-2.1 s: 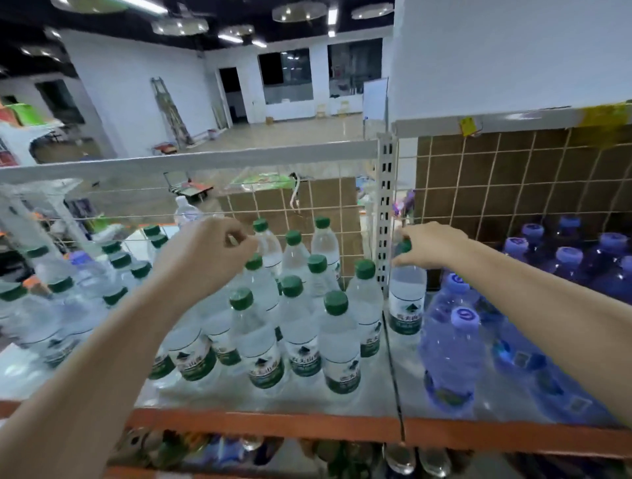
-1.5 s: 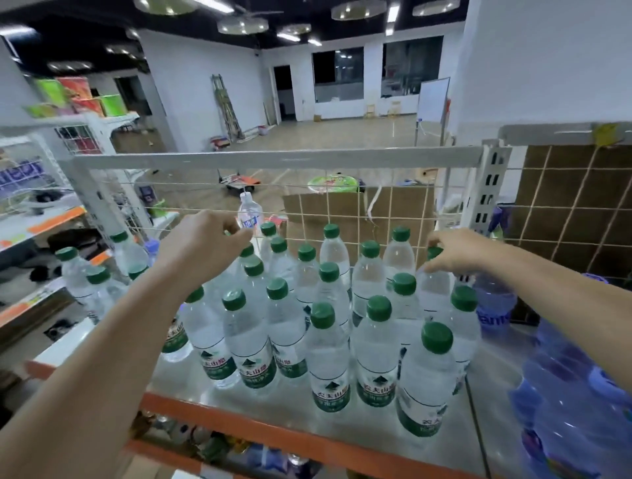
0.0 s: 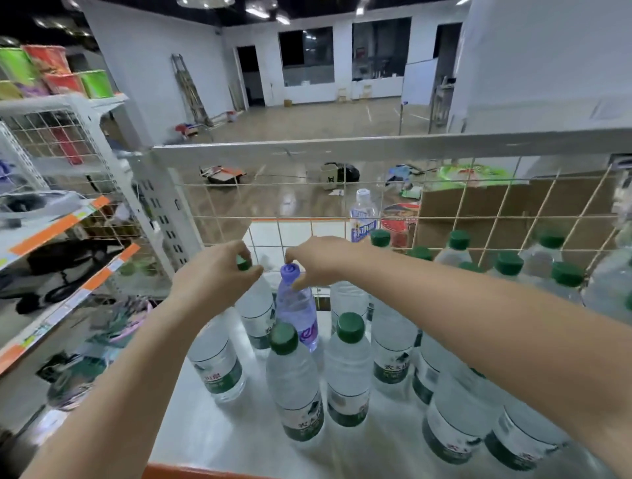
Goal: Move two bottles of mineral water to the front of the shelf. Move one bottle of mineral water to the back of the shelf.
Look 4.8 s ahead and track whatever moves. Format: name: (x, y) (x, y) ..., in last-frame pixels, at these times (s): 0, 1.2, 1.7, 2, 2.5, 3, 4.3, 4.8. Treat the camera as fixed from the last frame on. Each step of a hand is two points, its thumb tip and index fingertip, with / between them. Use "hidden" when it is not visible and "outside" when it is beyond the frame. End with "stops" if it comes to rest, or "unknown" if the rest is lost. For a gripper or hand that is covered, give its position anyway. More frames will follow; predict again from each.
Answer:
purple-capped water bottle: (296, 311) (550, 210) hidden hidden outside outside outside outside
left hand: (263, 262)/(250, 260) (523, 277)/(502, 197) outside unknown
right hand: (291, 280)/(289, 258) (538, 68)/(585, 88) unknown

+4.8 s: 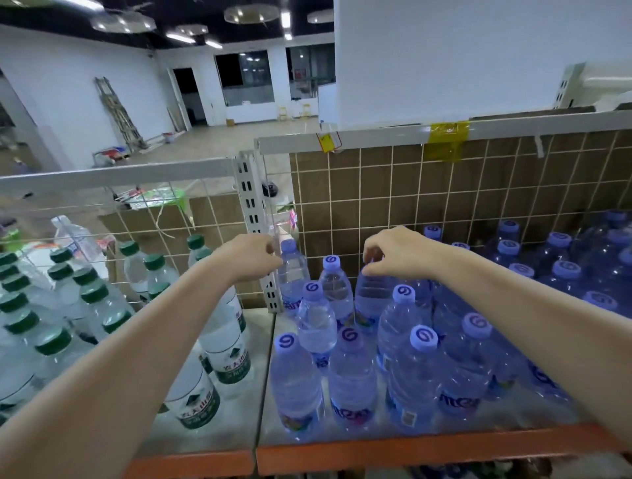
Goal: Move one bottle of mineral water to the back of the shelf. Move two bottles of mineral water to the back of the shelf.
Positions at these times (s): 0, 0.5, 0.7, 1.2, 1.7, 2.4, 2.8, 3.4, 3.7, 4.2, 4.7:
purple-capped water bottle: (336, 291) (334, 289) (334, 284) (324, 271) (329, 265) stops
purple-capped water bottle: (373, 296) (373, 296) (373, 296) (373, 296) (373, 296) (369, 286) (360, 269) (369, 249) stops
purple-capped water bottle: hidden hidden hidden hidden hidden hidden hidden (454, 270) (454, 273) (465, 269) (466, 262)
left hand: (282, 259)/(275, 259) (292, 245)/(288, 237) (293, 250)/(292, 240) (290, 252)/(292, 249) (296, 240)/(294, 228) (376, 262)/(372, 255) (359, 245)/(366, 241) (390, 228)/(389, 220) (422, 230)/(419, 218) (441, 241)/(434, 235) (430, 233)/(422, 231)
right hand: (361, 270)/(365, 264) (321, 273)/(328, 262) (326, 265)/(333, 257) (320, 252)/(321, 247) (341, 233)/(340, 222) (390, 251)/(391, 242) (388, 245)/(389, 237) (441, 208)/(439, 204) (449, 245)/(462, 242) (463, 243)/(474, 241) (456, 221)/(480, 222)

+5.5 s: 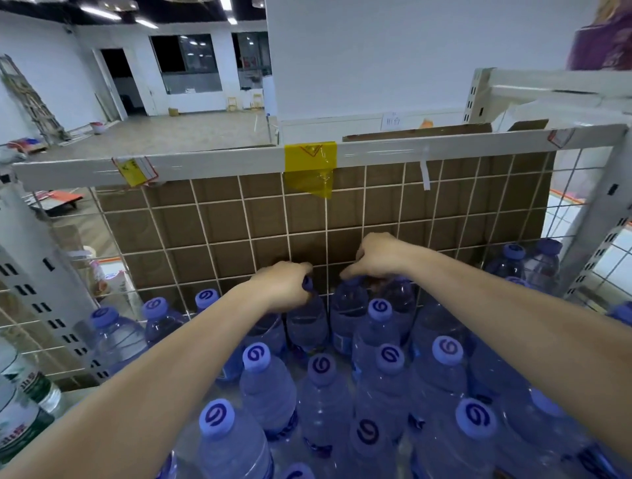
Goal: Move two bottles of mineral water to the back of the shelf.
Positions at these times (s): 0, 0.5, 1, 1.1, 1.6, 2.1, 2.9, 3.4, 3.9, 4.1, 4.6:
purple-capped water bottle: (399, 301) (399, 301) (406, 302) (404, 303) (401, 304) (411, 304) stops
purple-capped water bottle: hidden (442, 323) (445, 315) (441, 308) (434, 302) (443, 308) stops
purple-capped water bottle: hidden hidden (504, 305) (504, 305) (504, 305) (505, 310) (470, 296) stops
purple-capped water bottle: (506, 264) (506, 264) (506, 264) (506, 264) (506, 264) (506, 264) (506, 264) (506, 264) (513, 289) stops
purple-capped water bottle: (541, 265) (541, 265) (541, 265) (541, 265) (541, 265) (541, 265) (541, 265) (555, 284) (549, 283) stops
left hand: (313, 294)/(312, 275) (388, 275)/(384, 249) (404, 282)/(398, 260) (398, 280)/(393, 260) (401, 278)/(388, 256) (419, 286)/(403, 283) (406, 319)/(381, 310) (437, 271)/(416, 268) (525, 257)/(510, 232) (522, 261)/(511, 246) (522, 258)/(511, 253)
right hand: (340, 274)/(360, 277) (425, 294)/(443, 286) (446, 289)/(446, 278) (442, 276)/(438, 269) (446, 271)/(425, 250) (497, 300)/(508, 291) (475, 272)/(460, 247) (558, 254)/(558, 245) (551, 251)/(544, 241) (542, 252)/(542, 242) (553, 255)/(527, 237)

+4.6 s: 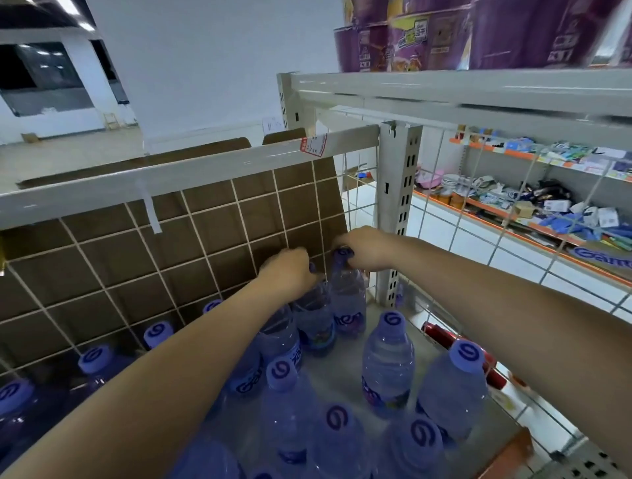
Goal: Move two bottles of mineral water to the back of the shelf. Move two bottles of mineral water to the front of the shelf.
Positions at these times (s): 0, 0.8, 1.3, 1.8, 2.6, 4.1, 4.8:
purple-capped water bottle: (315, 316) (298, 304) stops
purple-capped water bottle: (347, 294) (320, 302) stops
purple-capped water bottle: hidden (171, 454) (171, 454) (148, 404) outside outside outside
purple-capped water bottle: (123, 436) (123, 436) (109, 439) (21, 455) outside outside outside
left hand: (321, 273)/(307, 272) (151, 308)/(135, 313) outside outside outside outside outside
right hand: (348, 263)/(331, 247) (183, 309)/(178, 303) (83, 434)/(124, 378) (8, 388)/(28, 374) outside outside outside

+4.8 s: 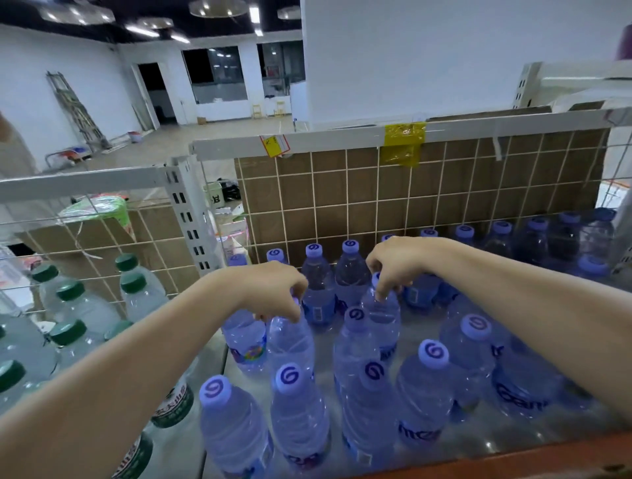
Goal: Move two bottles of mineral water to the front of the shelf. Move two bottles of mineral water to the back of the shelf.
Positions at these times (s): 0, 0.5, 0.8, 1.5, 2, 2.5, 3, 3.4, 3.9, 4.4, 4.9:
purple-capped water bottle: (290, 341) (328, 307) (332, 305) (326, 311) (324, 314) (325, 328) (325, 328) (325, 328) (325, 328) (325, 328) hidden
purple-capped water bottle: (380, 318) (389, 301) (379, 301) (369, 310) (369, 305) (375, 310) (375, 310) (375, 310) (375, 310) (375, 310) hidden
purple-capped water bottle: (355, 346) (355, 346) (355, 346) (355, 346) (355, 346) (355, 346) (390, 331) (414, 301) (402, 299) (404, 303) (405, 313)
purple-capped water bottle: hidden hidden hidden hidden (470, 305) (470, 305) (476, 303) (472, 288) (452, 293) (447, 294) (440, 308)
left hand: (300, 314)/(291, 305) (328, 279)/(326, 275) (333, 274)/(334, 274) (329, 279)/(341, 279) (330, 288)/(338, 281) (379, 338)/(362, 318) (413, 301)/(398, 294) (425, 268)/(417, 262) (414, 270)/(418, 265) (431, 268)/(426, 255) (545, 288)/(527, 267)
right hand: (376, 297)/(382, 285) (381, 278)/(395, 266) (371, 275)/(381, 266) (360, 278)/(371, 279) (362, 277)/(370, 265) (442, 298)/(469, 279) (457, 288)/(479, 284) (463, 263)/(475, 262) (443, 264)/(462, 265) (459, 253)/(467, 248) (573, 276)/(587, 267)

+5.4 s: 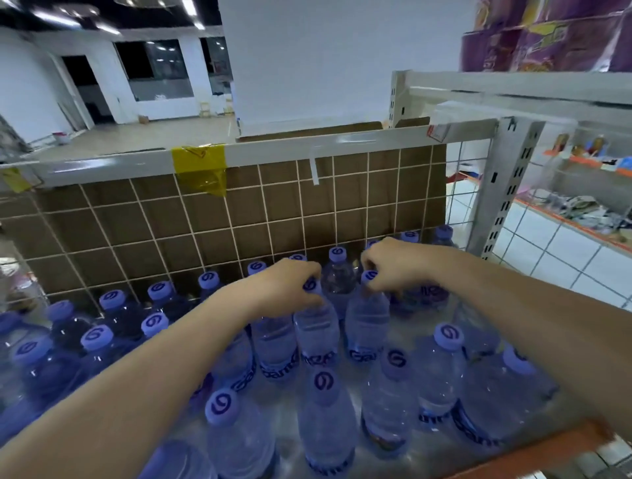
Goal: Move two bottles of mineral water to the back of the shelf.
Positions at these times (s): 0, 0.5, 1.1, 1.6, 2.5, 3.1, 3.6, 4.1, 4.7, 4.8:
purple-capped water bottle: (316, 326) (318, 325) (337, 333) (337, 333) (337, 333) (337, 333) (337, 333) (337, 333) hidden hidden
purple-capped water bottle: (366, 318) (361, 317) (388, 317) stops
purple-capped water bottle: (388, 403) (388, 403) (388, 403) (392, 408) (415, 299) (424, 304) (498, 291) stops
purple-capped water bottle: (437, 375) (437, 375) (437, 375) (438, 377) (447, 292) (454, 292) (481, 288) stops
purple-capped water bottle: (476, 331) (476, 331) (476, 331) (476, 331) (476, 331) (476, 331) (476, 318) (479, 298) (465, 292) (465, 292)
purple-capped water bottle: (494, 397) (494, 397) (494, 397) (494, 397) (494, 397) (494, 397) (494, 397) (494, 394) (461, 336) (455, 338)
left hand: (328, 297)/(316, 290) (324, 295)/(316, 287) (410, 316)/(382, 309) (410, 365)/(398, 346) (413, 275)/(411, 267) (413, 284)/(408, 268) (476, 283)/(458, 275) (529, 367)/(519, 343) (484, 306)/(479, 295) (475, 306)/(475, 297)
right hand: (366, 286)/(376, 280) (356, 286)/(364, 284) (395, 296)/(407, 294) (428, 342)/(445, 330) (435, 266)/(443, 264) (438, 260)/(443, 257) (485, 300)/(489, 289) (478, 278)/(486, 267) (469, 260)/(474, 252) (466, 261)/(476, 253)

